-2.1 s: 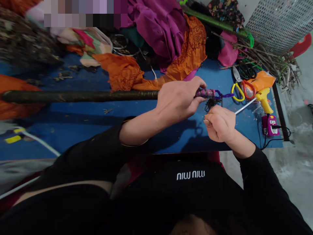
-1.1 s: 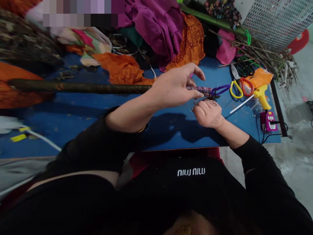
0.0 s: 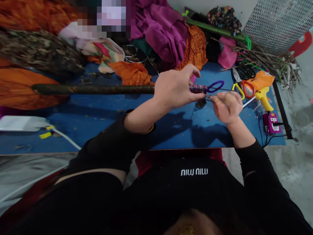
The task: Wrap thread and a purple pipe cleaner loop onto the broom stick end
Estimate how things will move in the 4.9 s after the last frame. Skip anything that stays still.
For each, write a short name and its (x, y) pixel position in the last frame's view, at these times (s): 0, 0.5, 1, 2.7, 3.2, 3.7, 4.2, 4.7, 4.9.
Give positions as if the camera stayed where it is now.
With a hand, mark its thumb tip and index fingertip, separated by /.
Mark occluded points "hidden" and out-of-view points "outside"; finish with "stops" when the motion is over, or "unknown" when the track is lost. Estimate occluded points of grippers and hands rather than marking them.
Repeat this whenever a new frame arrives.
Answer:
black thread bundle: (201, 103) (204, 95) (220, 97) (219, 91) (212, 96) (220, 100) (221, 101) stops
left hand: (204, 94)/(198, 78) (204, 103)/(200, 88) (203, 88)/(193, 68) unknown
right hand: (208, 99)/(206, 99) (226, 95)/(213, 88) (231, 86)/(229, 77) (228, 84)/(227, 101) (209, 83)/(214, 85) (242, 78)/(231, 88) (236, 71)/(228, 82) (218, 72)/(216, 87) (217, 76)/(219, 85)

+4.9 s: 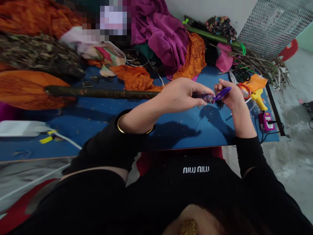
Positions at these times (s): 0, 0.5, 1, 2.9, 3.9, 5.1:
black thread bundle: (220, 104) (216, 109) (210, 107) (222, 108) (213, 113) (224, 108)
left hand: (205, 103)/(214, 96) (205, 97)/(212, 90) (203, 104)/(211, 82) (206, 106)/(211, 89) (206, 107)/(211, 88) unknown
right hand: (216, 79)/(218, 88) (227, 91)/(228, 105) (213, 90)/(218, 101) (223, 120)/(217, 133) (219, 101)/(222, 113) (225, 89)/(228, 99)

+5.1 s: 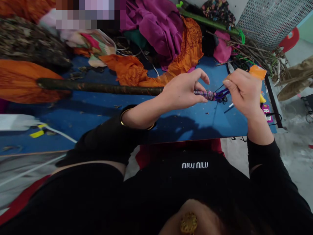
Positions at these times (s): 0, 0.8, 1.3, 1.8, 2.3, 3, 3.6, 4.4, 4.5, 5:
wooden broom stick with orange head and purple loop: hidden hidden (118, 87) (118, 89) (122, 91) (126, 92) (126, 92) (132, 94) (132, 92) (133, 91)
black thread bundle: (222, 99) (219, 99) (216, 103) (213, 104) (214, 108) (216, 106) (214, 108) (213, 110) (213, 108) (213, 107)
right hand: (222, 78)/(226, 89) (210, 114)/(208, 117) (223, 91)/(225, 107) (220, 77)/(221, 92) (210, 70)/(212, 86) (225, 77)/(219, 89) (217, 99)/(211, 96) (215, 98)/(211, 97) stops

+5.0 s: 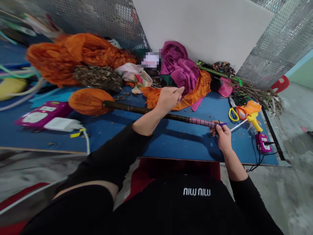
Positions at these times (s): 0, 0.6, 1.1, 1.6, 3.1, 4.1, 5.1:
wooden broom stick with orange head and purple loop: (154, 114) (151, 114) (152, 115) (151, 103) (143, 101) (145, 101) (145, 110)
black thread bundle: (214, 131) (213, 133) (214, 132) (216, 130) (220, 131) (208, 134) (212, 139)
left hand: (183, 90)/(179, 101) (183, 94)/(185, 88) (207, 127)/(211, 119) (208, 106)/(215, 104) (208, 107)/(217, 106) (209, 110)/(212, 105) (208, 125)/(206, 121)
right hand: (216, 125)/(212, 124) (216, 125)/(213, 123) (216, 124)/(212, 122) (223, 117)/(219, 119) (224, 112)/(223, 123) (236, 113)/(229, 131) (225, 93)/(225, 108)

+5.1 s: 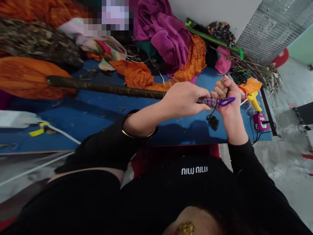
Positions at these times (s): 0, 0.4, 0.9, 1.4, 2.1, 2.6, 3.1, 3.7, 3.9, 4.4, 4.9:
black thread bundle: (213, 121) (212, 122) (212, 122) (211, 121) (210, 120) (212, 121) (213, 118) (210, 120) (212, 120) (209, 110) (224, 114)
left hand: (209, 107)/(205, 103) (209, 112)/(202, 105) (203, 104)/(207, 99) (204, 103)/(209, 99) (204, 100)/(209, 97) (204, 109)/(207, 107) (205, 111)/(209, 110) (207, 106)/(214, 103) (209, 106)/(215, 103) (209, 106)/(214, 104) (207, 106)/(209, 103)
right hand: (229, 67)/(226, 87) (219, 70)/(220, 90) (223, 82)/(222, 96) (211, 105)/(214, 113) (208, 112)/(208, 120) (209, 105)/(217, 111) (208, 98)/(211, 104) (233, 88)/(230, 101) (226, 94)/(223, 106) (207, 114)/(207, 123) (199, 125)/(198, 130)

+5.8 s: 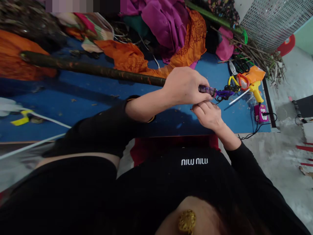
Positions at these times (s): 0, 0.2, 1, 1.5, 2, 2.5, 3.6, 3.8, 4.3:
wooden broom stick with orange head and purple loop: (113, 73) (112, 73) (104, 67) (95, 61) (102, 67) (108, 72) (108, 71) (107, 71) (104, 70)
black thread bundle: (227, 91) (225, 93) (229, 123) (211, 119) (188, 109) (194, 107) (194, 103) (194, 104) (189, 103)
left hand: (210, 95)/(207, 91) (210, 92)/(207, 88) (210, 84)/(206, 79) (210, 77)/(205, 69) (207, 89)/(206, 84) (208, 95)/(205, 97) (207, 94)/(214, 92) (208, 93)/(214, 91) (208, 88)/(214, 85)
right hand: (191, 109)/(191, 110) (193, 113)/(192, 113) (220, 101)/(221, 94) (233, 87)/(232, 100) (214, 70)/(215, 83) (213, 54)/(215, 72) (240, 59)/(228, 75) (248, 59)/(236, 78) (211, 110)/(207, 111)

